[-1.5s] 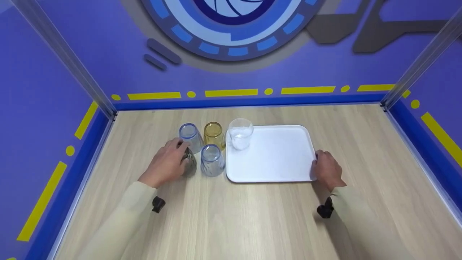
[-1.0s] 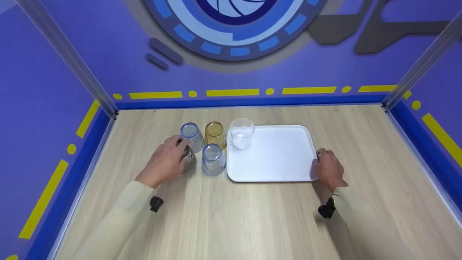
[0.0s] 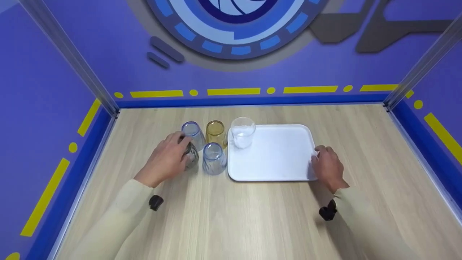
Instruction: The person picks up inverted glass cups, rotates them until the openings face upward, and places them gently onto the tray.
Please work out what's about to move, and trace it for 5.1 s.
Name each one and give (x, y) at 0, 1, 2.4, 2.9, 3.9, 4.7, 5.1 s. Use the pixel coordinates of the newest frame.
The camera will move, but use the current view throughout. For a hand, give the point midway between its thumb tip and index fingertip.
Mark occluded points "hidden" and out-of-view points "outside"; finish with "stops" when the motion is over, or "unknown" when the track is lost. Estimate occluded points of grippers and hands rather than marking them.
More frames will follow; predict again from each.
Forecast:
dark gray glass cup: (190, 155) (190, 151) (198, 146) (207, 146) (220, 148) (230, 148) (235, 150)
left hand: (194, 149) (193, 146) (203, 143) (211, 143) (220, 143) (227, 141) (229, 141)
right hand: (317, 155) (309, 155) (299, 154) (296, 154) (292, 156) (291, 156) (289, 156)

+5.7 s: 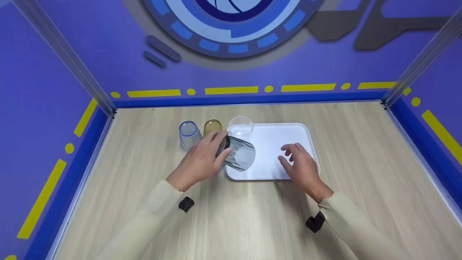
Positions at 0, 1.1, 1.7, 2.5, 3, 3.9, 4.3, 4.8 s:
dark gray glass cup: (240, 152) (250, 158) (254, 161) stops
left hand: (233, 143) (242, 147) (248, 150) (251, 150) (251, 148) (253, 153) (258, 162) (261, 163)
right hand: (282, 157) (275, 157) (273, 158) (274, 158) (277, 158) (277, 162) stops

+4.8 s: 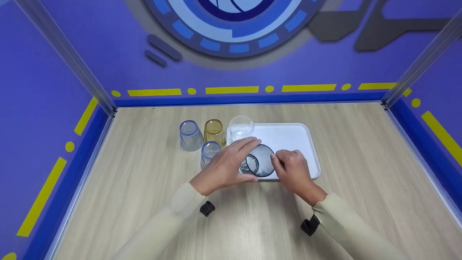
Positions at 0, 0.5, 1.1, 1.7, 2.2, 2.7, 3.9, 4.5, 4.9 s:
right hand: (278, 164) (277, 165) (276, 161) (279, 153) (284, 151) (288, 151) (305, 152) (314, 153) (316, 154)

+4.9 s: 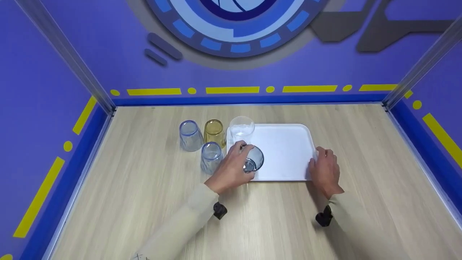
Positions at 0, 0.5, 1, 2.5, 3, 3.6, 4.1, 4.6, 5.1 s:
left hand: (256, 162) (256, 162) (255, 161) (237, 148) (227, 144) (219, 139) (214, 136) (209, 135) (206, 133)

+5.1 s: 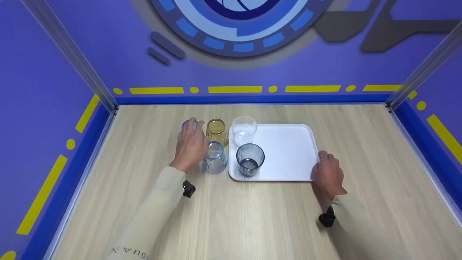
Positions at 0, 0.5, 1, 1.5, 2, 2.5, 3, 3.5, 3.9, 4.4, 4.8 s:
light blue glass cup: (188, 127) (188, 127) (192, 129) stops

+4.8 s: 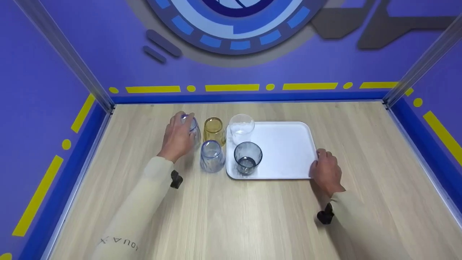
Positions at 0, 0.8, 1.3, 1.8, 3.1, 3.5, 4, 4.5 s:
light blue glass cup: (191, 129) (191, 128) (191, 127) (192, 126) (197, 126) (201, 127) (205, 127) (209, 127)
left hand: (197, 125) (198, 124) (196, 123) (198, 123) (204, 122) (207, 122) (210, 122) (213, 122)
right hand: (319, 159) (320, 159) (319, 157) (320, 157) (309, 152) (306, 151) (303, 151) (299, 150)

